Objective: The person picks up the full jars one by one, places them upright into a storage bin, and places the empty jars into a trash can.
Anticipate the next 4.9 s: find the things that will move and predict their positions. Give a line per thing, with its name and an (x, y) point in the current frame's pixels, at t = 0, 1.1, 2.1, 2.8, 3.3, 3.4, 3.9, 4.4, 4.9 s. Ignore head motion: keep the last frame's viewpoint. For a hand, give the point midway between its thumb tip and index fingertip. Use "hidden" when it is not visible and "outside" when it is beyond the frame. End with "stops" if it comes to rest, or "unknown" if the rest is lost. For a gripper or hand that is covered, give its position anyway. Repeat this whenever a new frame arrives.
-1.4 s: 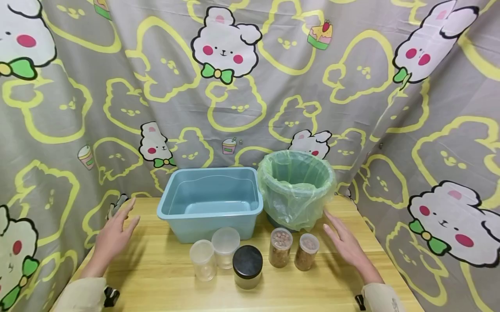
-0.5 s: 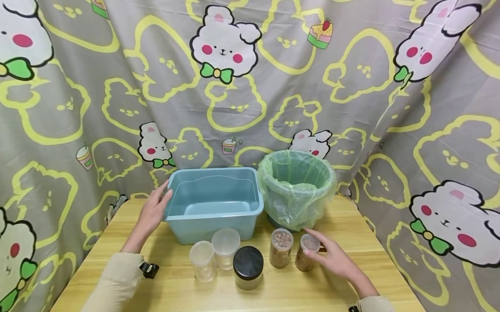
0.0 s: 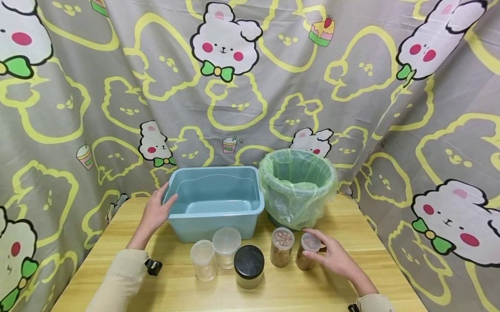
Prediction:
slim clear jar of brown nuts: (308, 250) (321, 237) (285, 202) (241, 176) (219, 166) (215, 165) (209, 175) (212, 185) (217, 193)
left hand: (169, 188) (174, 197) unknown
right hand: (305, 242) (319, 229) (283, 192) (237, 164) (213, 154) (209, 154) (202, 166) (207, 179) (211, 188)

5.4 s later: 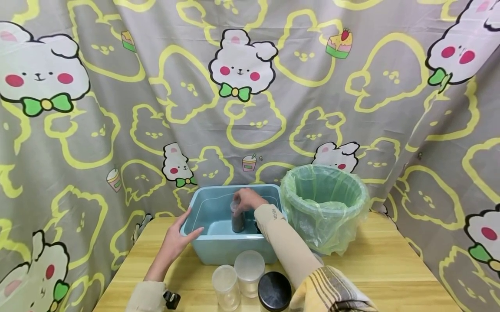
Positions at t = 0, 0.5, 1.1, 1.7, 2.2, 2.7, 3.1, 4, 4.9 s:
wider clear jar of brown nuts: (318, 259) (318, 259) (318, 259) (318, 259) (318, 259) (318, 259) (333, 287) (332, 286) (345, 276)
right hand: (233, 209) (232, 209) (231, 198) (247, 209) (292, 236) (309, 254) (306, 262) (308, 269) (307, 251)

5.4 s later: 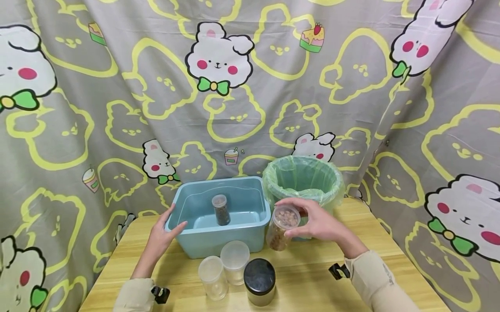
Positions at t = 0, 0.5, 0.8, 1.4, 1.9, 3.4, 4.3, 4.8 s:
wider clear jar of brown nuts: (282, 228) (269, 215) (259, 205) (241, 191) (229, 199) (226, 214) stops
right hand: (281, 221) (268, 206) (257, 195) (240, 180) (228, 191) (223, 211) stops

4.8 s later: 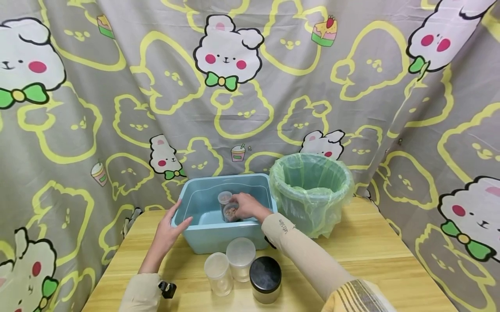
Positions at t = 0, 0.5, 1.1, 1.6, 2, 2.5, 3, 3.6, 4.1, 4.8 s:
narrow empty clear jar: (219, 274) (219, 274) (219, 274) (219, 274) (219, 274) (219, 274) (219, 272) (217, 270) (209, 261) (215, 209)
left hand: (184, 209) (184, 210) (183, 209) (178, 211) (194, 233) (218, 261) (221, 269) (219, 265) (211, 255) (212, 203)
right hand: (229, 212) (230, 204) (248, 198) (312, 172) (340, 169) stops

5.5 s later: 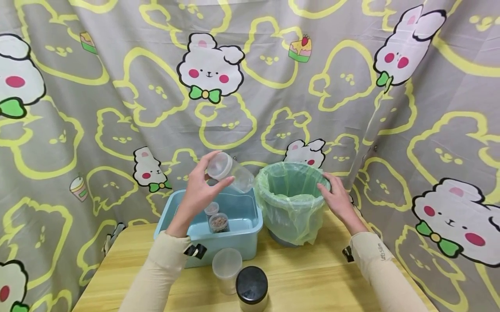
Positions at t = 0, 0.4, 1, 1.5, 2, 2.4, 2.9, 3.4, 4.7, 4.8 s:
narrow empty clear jar: (230, 172) (253, 166) (272, 182) (276, 189) (280, 201) hidden hidden hidden hidden hidden
left hand: (228, 165) (249, 159) (273, 175) (281, 187) (281, 191) (281, 191) (280, 189) (258, 203) (223, 266) (225, 266)

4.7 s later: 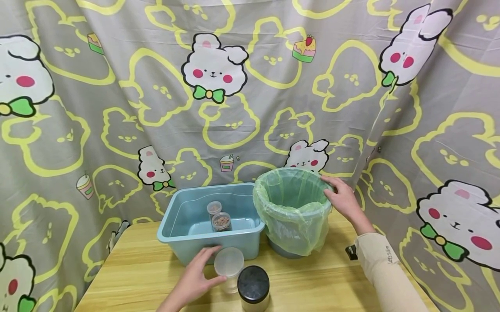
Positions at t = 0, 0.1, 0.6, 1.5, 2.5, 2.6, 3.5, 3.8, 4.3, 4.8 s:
wide empty clear jar: (229, 269) (229, 268) (230, 269) (228, 269) (223, 221) (224, 213) (258, 180) (267, 181) (274, 187) (278, 190)
left hand: (226, 265) (227, 265) (228, 267) (226, 265) (210, 218) (209, 212) (245, 182) (257, 181) (268, 185) (274, 189)

